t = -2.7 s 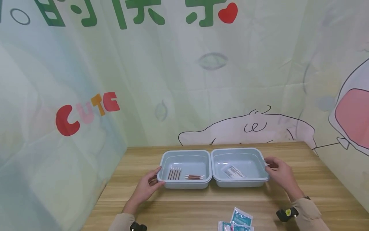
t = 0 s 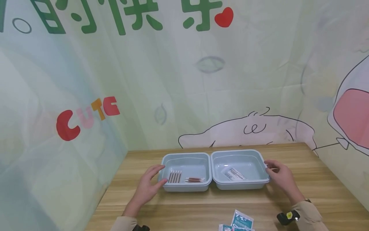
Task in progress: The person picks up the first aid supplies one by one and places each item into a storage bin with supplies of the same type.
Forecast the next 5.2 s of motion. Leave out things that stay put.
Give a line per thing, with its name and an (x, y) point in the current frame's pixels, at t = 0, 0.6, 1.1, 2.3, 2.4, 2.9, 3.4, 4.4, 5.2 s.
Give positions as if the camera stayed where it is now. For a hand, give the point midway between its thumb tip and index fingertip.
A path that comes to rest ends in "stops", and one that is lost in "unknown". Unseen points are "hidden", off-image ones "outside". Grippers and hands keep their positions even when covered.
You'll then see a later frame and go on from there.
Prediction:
left hand: (160, 172) (171, 174) (181, 179) (206, 212) (207, 214) (211, 222) (213, 230) outside outside

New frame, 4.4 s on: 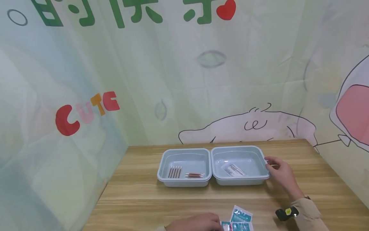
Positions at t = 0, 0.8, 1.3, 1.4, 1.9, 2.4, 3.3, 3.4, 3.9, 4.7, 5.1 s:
teal and white wipe packet: (235, 227) (232, 226) (231, 225) (231, 225) (228, 226) (227, 227) (228, 220) (228, 219) (229, 214) (228, 203) (228, 196)
left hand: outside outside outside outside outside outside (211, 223) (211, 221) (212, 216) (210, 206) (210, 200)

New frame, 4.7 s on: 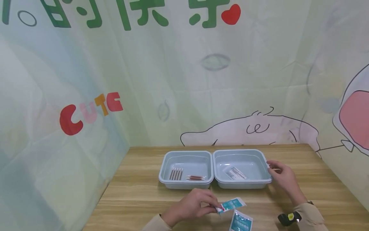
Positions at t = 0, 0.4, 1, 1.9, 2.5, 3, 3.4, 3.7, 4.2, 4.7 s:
teal and white wipe packet: (230, 205) (230, 198) (229, 190) (230, 183) (232, 178) (233, 175) (239, 172) stops
left hand: (212, 208) (212, 203) (211, 196) (215, 188) (217, 183) (218, 179) (220, 170) (220, 172) (220, 173) (220, 175)

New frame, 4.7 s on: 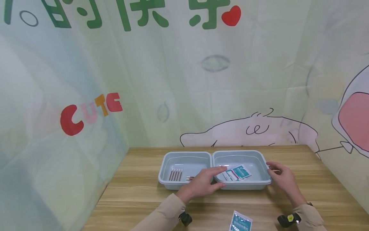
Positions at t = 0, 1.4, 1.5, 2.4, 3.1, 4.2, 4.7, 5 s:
left hand: (220, 175) (228, 208) (228, 209) (229, 217) (230, 219) (228, 222) (227, 225) (226, 225)

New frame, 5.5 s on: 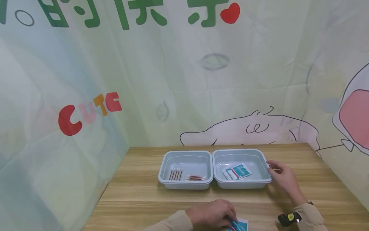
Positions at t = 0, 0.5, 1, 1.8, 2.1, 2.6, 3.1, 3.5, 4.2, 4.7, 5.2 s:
teal and white wipe packet: (238, 227) (239, 223) (238, 218) (234, 198) (233, 196) (233, 189) (232, 183) (232, 180) (237, 172) stops
left hand: (227, 223) (228, 215) (227, 208) (224, 190) (223, 188) (221, 182) (220, 177) (219, 175) (220, 175) (220, 176) (224, 189)

